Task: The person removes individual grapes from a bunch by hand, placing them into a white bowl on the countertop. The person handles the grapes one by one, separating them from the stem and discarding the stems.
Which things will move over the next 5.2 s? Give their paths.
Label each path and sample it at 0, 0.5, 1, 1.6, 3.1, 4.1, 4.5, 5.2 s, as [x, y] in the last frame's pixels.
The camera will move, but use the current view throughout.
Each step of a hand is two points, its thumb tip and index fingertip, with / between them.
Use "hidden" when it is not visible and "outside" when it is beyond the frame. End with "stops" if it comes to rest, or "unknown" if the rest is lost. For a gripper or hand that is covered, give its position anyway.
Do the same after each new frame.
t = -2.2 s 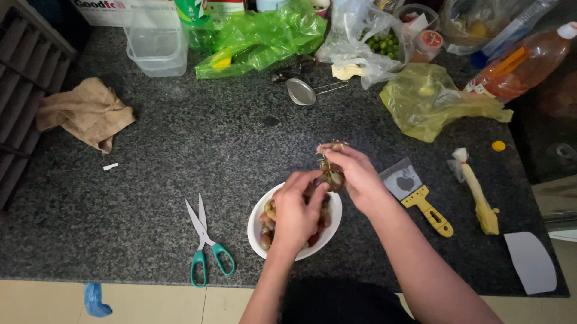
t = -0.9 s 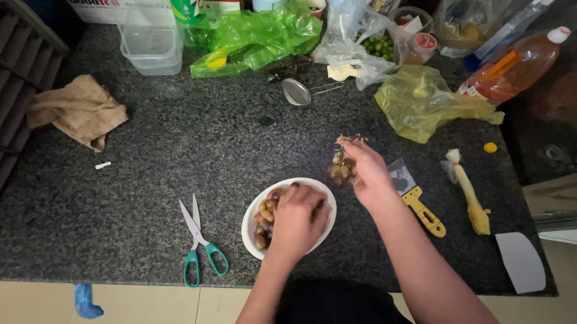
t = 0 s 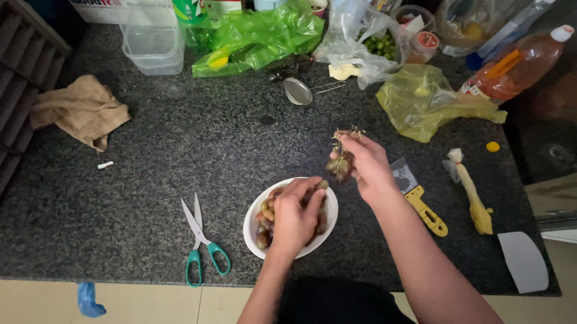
grape bunch on its stem: [342, 157] [345, 162] [340, 168] [328, 170] [334, 161] [327, 165] [327, 165] [345, 162]
left hand: [324, 190]/[323, 179] [321, 198]/[323, 187] [319, 188]/[321, 178] [326, 186]/[320, 179] [328, 201]/[325, 199] [325, 190]/[321, 180] [324, 191]/[321, 181] [316, 204]/[313, 198]
right hand: [340, 138]/[338, 136] [346, 141]/[345, 138] [341, 147]/[344, 147] [325, 153]/[329, 154] [342, 143]/[347, 150] [333, 147]/[336, 156] [335, 146]/[337, 154] [361, 138]/[359, 146]

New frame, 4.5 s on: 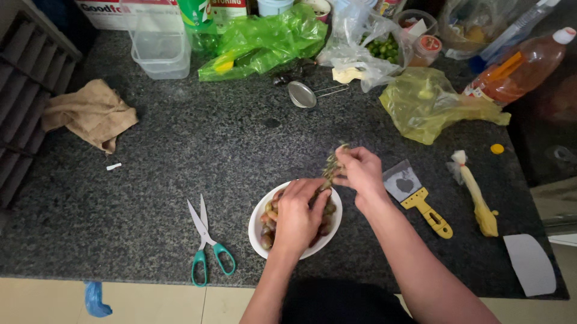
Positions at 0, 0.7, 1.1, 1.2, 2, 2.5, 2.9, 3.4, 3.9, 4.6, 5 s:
grape bunch on its stem: [332, 167] [350, 164] [348, 161] [345, 160] [351, 152] [350, 156] [334, 166] [330, 172] [322, 168] [325, 169] [333, 165]
left hand: [329, 192]/[326, 182] [320, 205]/[317, 199] [332, 202]/[327, 195] [339, 198]/[327, 187] [318, 187]/[315, 174] [271, 188]/[268, 182] [274, 215]/[270, 209] [306, 189]/[295, 171] [315, 189]/[314, 171] [317, 185]/[315, 174] [313, 188]/[311, 177]
right hand: [339, 148]/[341, 156] [365, 140]/[363, 148] [362, 140]/[360, 147] [357, 142]/[356, 149] [369, 136]/[366, 145] [365, 134]/[364, 143] [336, 147]/[334, 154] [327, 144]/[323, 152] [323, 145]/[319, 153] [327, 143]/[323, 150] [334, 140]/[330, 148]

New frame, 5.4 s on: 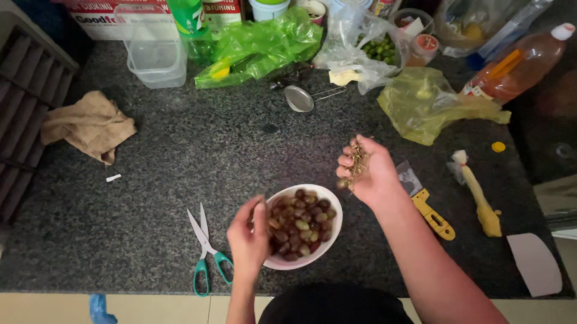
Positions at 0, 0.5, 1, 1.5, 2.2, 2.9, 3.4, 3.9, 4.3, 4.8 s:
grape bunch on its stem: [356, 163] [353, 166] [360, 168] [357, 169] [353, 167] [366, 160] [367, 161] [370, 161] [370, 164] [366, 165]
greenish-brown grape: [343, 184] [340, 189] [348, 190] [343, 193] [334, 188] [333, 184] [332, 186] [296, 192] hidden hidden
left hand: [261, 206]/[264, 196] [270, 231]/[267, 217] [313, 222]/[306, 213] [311, 209]/[312, 193] [317, 200]/[318, 187] [336, 191]/[336, 177] [330, 192]/[335, 177] [309, 189]/[307, 183] [303, 205]/[313, 189] [316, 211]/[314, 205]
right hand: [356, 137]/[354, 144] [352, 141]/[351, 150] [359, 142]/[359, 152] [355, 144]/[355, 152] [351, 141]/[353, 151] [368, 134]/[367, 141] [367, 135]/[366, 143] [372, 137]/[371, 144] [373, 138]/[372, 147] [371, 141]/[369, 150]

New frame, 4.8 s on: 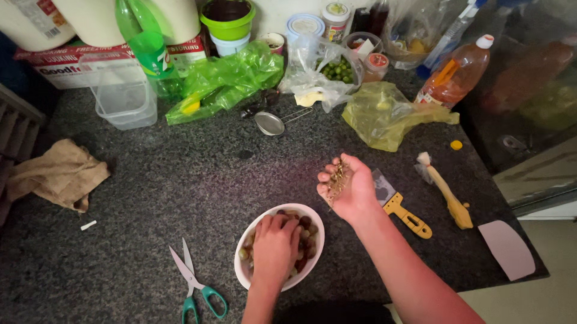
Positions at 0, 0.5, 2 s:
grape bunch on its stem: [338, 179] [330, 174] [322, 176]
left hand: [299, 230]/[296, 225] [300, 223]/[298, 213] [294, 220]/[291, 204]
right hand: [339, 156]/[338, 164] [355, 152]/[331, 157] [322, 166]/[321, 156]

